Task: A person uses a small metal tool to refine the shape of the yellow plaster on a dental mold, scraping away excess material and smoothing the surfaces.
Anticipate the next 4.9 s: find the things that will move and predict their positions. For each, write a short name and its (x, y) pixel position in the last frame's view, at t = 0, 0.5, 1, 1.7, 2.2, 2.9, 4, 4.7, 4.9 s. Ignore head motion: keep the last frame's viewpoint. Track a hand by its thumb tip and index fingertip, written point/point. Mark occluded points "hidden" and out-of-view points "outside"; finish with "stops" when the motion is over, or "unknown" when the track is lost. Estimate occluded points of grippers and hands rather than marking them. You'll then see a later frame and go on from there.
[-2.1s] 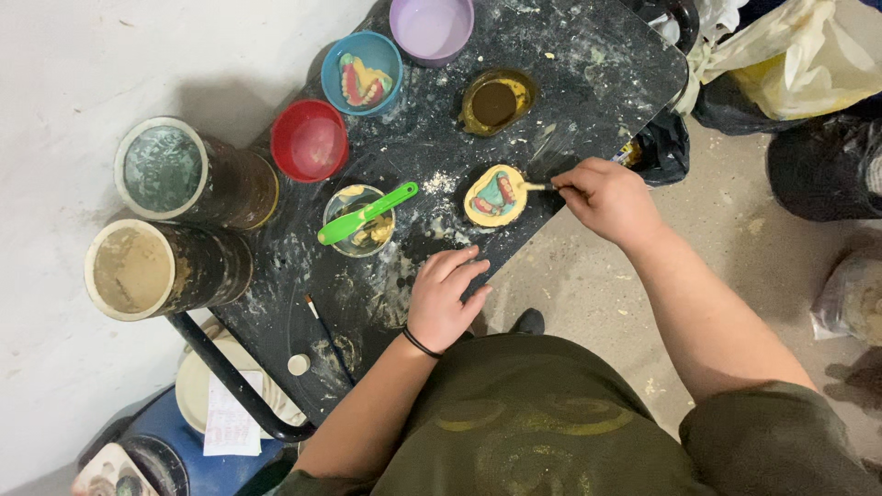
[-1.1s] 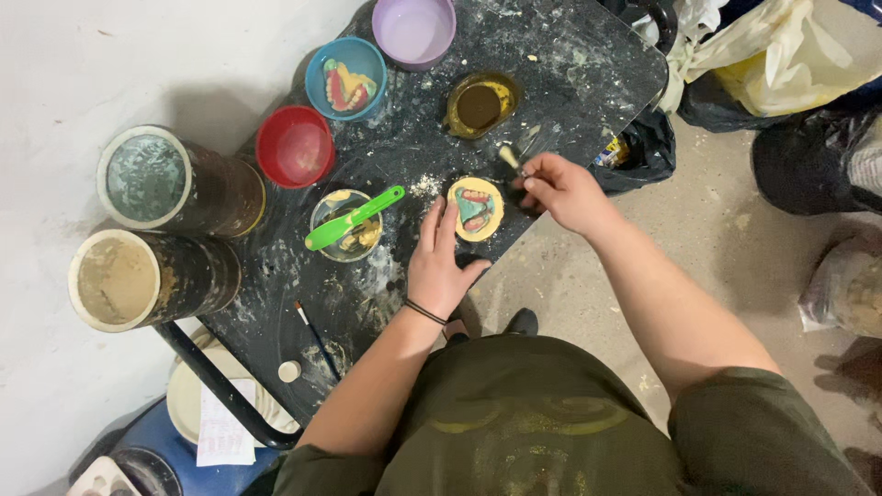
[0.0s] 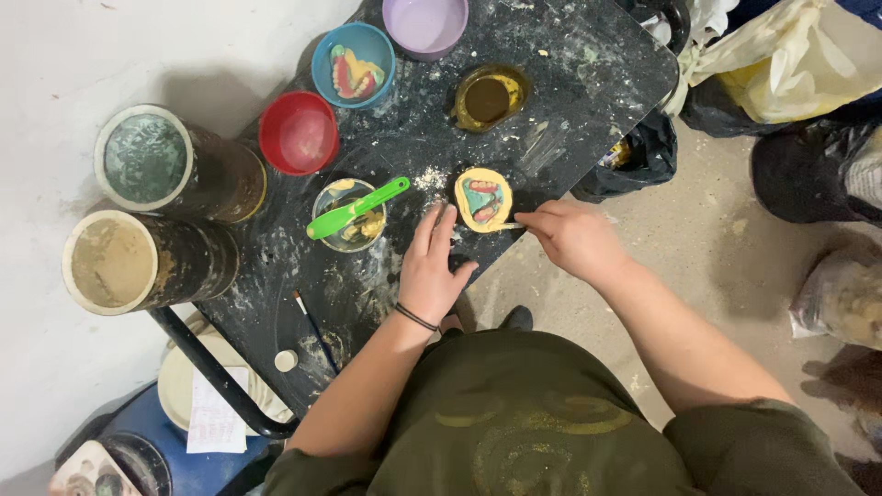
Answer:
small metal spatula tool: (524, 225) (525, 220) (526, 215) (527, 208) (526, 207) (535, 201) (532, 217) (540, 226) (544, 227)
left hand: (472, 263)/(451, 206) (474, 283)/(471, 253) (477, 281)/(475, 255) (478, 283)/(476, 257) (479, 283)/(477, 258) (478, 284)/(475, 260) (480, 236)/(484, 155) (477, 236)/(472, 165) (493, 236)/(476, 175)
right hand: (534, 226)/(522, 218) (532, 222)/(523, 216) (533, 215)/(527, 210) (538, 207)/(530, 204) (533, 206)/(529, 203) (541, 203)/(537, 198) (539, 225)/(533, 216) (547, 231)/(543, 222) (552, 238)/(546, 227)

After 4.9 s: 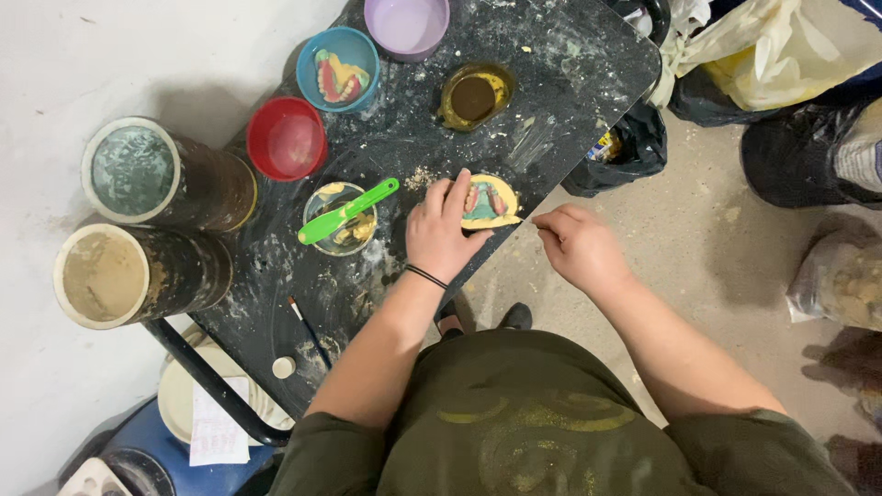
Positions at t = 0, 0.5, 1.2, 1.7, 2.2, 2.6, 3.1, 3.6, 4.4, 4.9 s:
small metal spatula tool: (535, 223) (517, 233) (376, 232) (383, 224) (511, 240) (493, 241) (518, 229) (509, 230) (537, 214) (542, 207)
left hand: (485, 235)/(465, 174) (482, 250)/(463, 197) (372, 238)/(314, 179) (374, 233)/(314, 178) (424, 270)/(393, 230) (453, 273)/(436, 241) (452, 275)/(438, 248) (463, 284)/(454, 259) (468, 288)/(464, 268) (466, 288)/(464, 270)
right hand: (543, 234)/(538, 223) (522, 243)/(516, 233) (386, 235)/(385, 234) (396, 223)/(399, 225) (519, 252)/(510, 235) (500, 256)/(495, 239) (526, 241)/(519, 228) (518, 242)/(509, 228) (548, 220)/(544, 211) (548, 209)/(543, 203)

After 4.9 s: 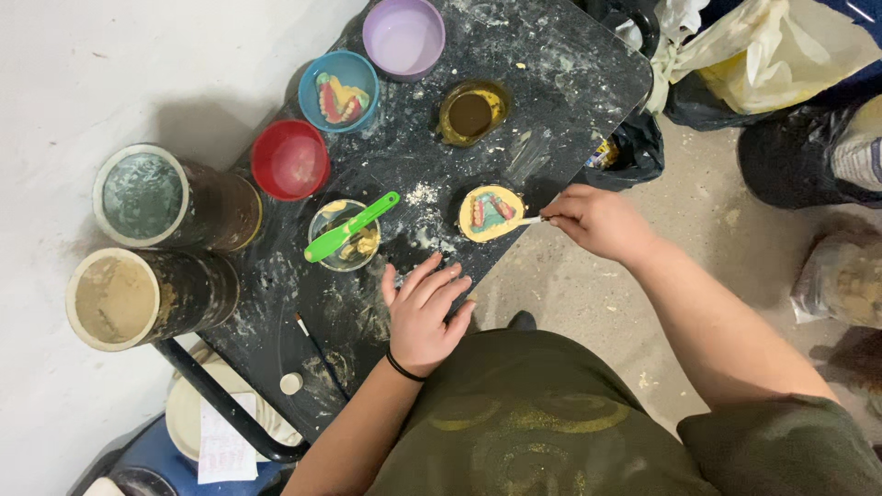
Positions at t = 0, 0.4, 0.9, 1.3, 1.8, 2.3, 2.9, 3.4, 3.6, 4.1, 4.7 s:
small metal spatula tool: (544, 218) (525, 230) (526, 233) (530, 234) (543, 231) (549, 230) (498, 201) (370, 240) (374, 244) (529, 206) (536, 207)
left hand: (473, 300)/(470, 282) (470, 300)/(467, 285) (473, 303)/(470, 286) (475, 306)/(472, 289) (476, 301)/(472, 283) (482, 257)/(455, 204) (466, 288)/(459, 265) (372, 259)/(319, 202) (373, 256)/(316, 205) (431, 299)/(385, 260) (522, 318)/(518, 286)
right hand: (551, 219)/(546, 214) (537, 235)/(531, 227) (535, 240)/(532, 230) (538, 240)/(535, 232) (554, 237)/(550, 229) (557, 240)/(553, 228) (503, 208)/(496, 195) (390, 224)/(395, 233) (395, 238)/(402, 252) (540, 210)/(534, 200) (540, 210)/(538, 206)

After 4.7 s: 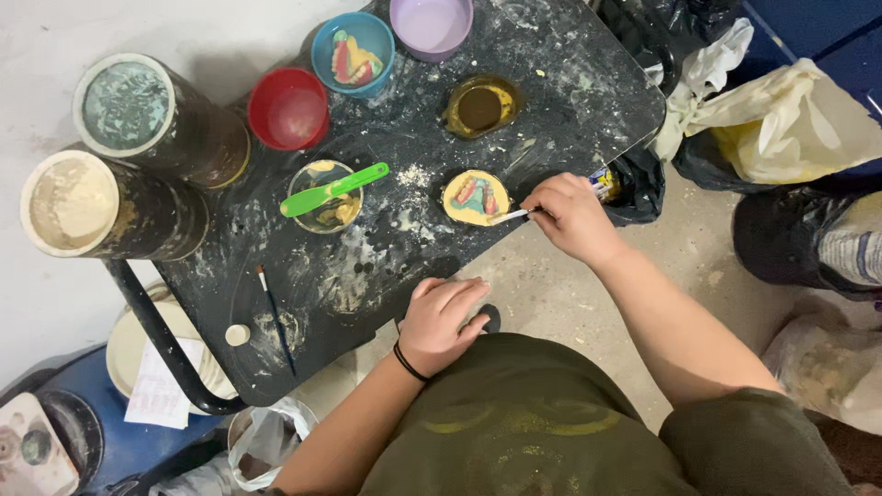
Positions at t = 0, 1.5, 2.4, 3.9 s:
right hand: (529, 214)/(528, 210) (532, 202)/(529, 204) (541, 199)/(539, 196) (546, 219)/(540, 213)

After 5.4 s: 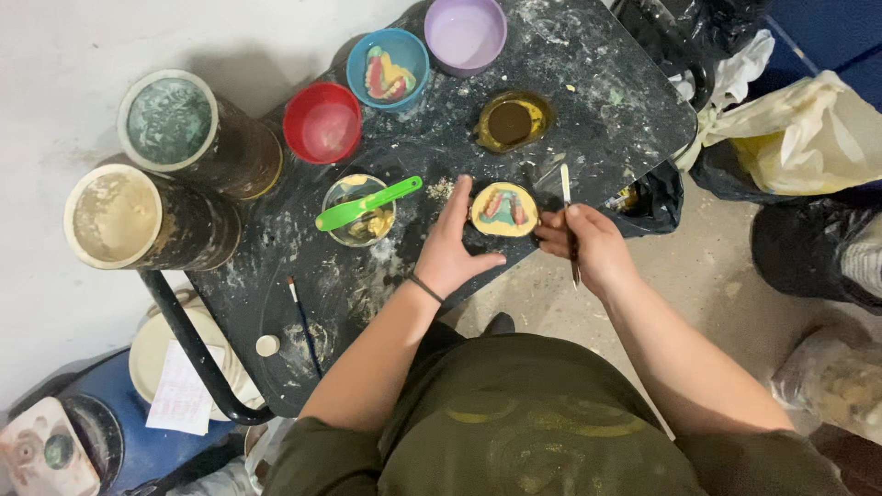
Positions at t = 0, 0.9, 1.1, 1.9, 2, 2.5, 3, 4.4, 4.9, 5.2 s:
small metal spatula tool: (571, 220) (418, 221) (383, 222) (516, 243) (514, 243) (516, 238) (513, 238) (523, 224) (449, 209) (440, 210)
dental mold in yellow plaster base: (503, 209) (483, 215) stops
left hand: (506, 260)/(467, 174) (382, 246)/(338, 177) (380, 239)/(331, 177) (475, 319)/(471, 284) (483, 323)/(479, 289) (482, 327)/(486, 297) (484, 331)/(487, 302) (486, 331)/(488, 305) (397, 256)/(363, 221) (381, 243)/(330, 180)
right hand: (568, 207)/(554, 223) (407, 198)/(411, 208) (410, 221)/(412, 230) (522, 248)/(517, 240) (518, 245)/(513, 239) (528, 239)/(521, 236) (522, 238)/(516, 241) (529, 222)/(527, 219) (462, 214)/(459, 205) (386, 219)/(390, 221)

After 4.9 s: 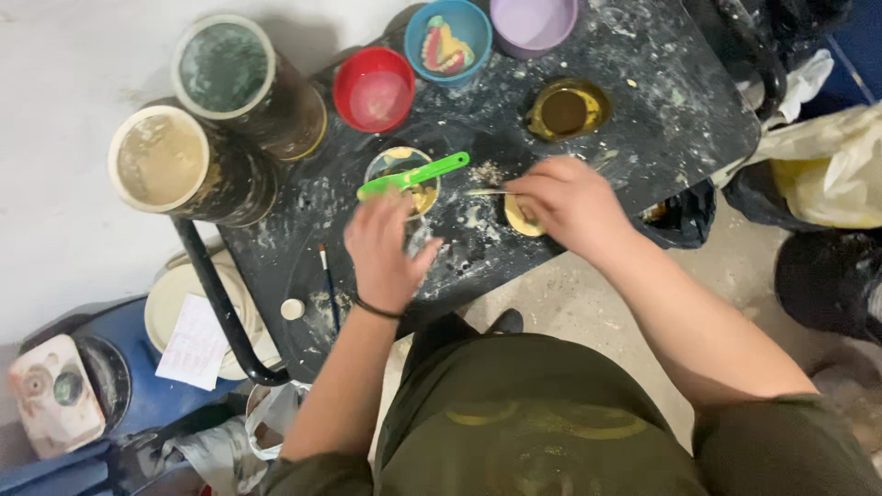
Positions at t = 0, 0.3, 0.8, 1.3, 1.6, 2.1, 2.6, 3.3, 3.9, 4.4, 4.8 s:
small metal spatula tool: (502, 192) (493, 191) (478, 190) (580, 221) (569, 219) (566, 210) (593, 225) (581, 191) (572, 243) (581, 229) (584, 229)
left hand: (439, 234)/(413, 194) (423, 220)/(384, 147) (436, 231)/(391, 163) (501, 296)/(492, 252) (507, 301)/(504, 259) (508, 300)/(505, 262) (528, 250)/(510, 158) (523, 264)/(488, 188) (534, 255)/(512, 173) stops
right hand: (515, 198)/(513, 188) (434, 194)/(438, 197) (485, 193)/(483, 184) (580, 224)/(580, 219) (569, 219)/(573, 216) (569, 212)/(571, 207) (596, 230)/(587, 227) (583, 204)/(577, 199) (572, 251)/(574, 237) (586, 238)/(582, 225) (594, 237)/(589, 225)

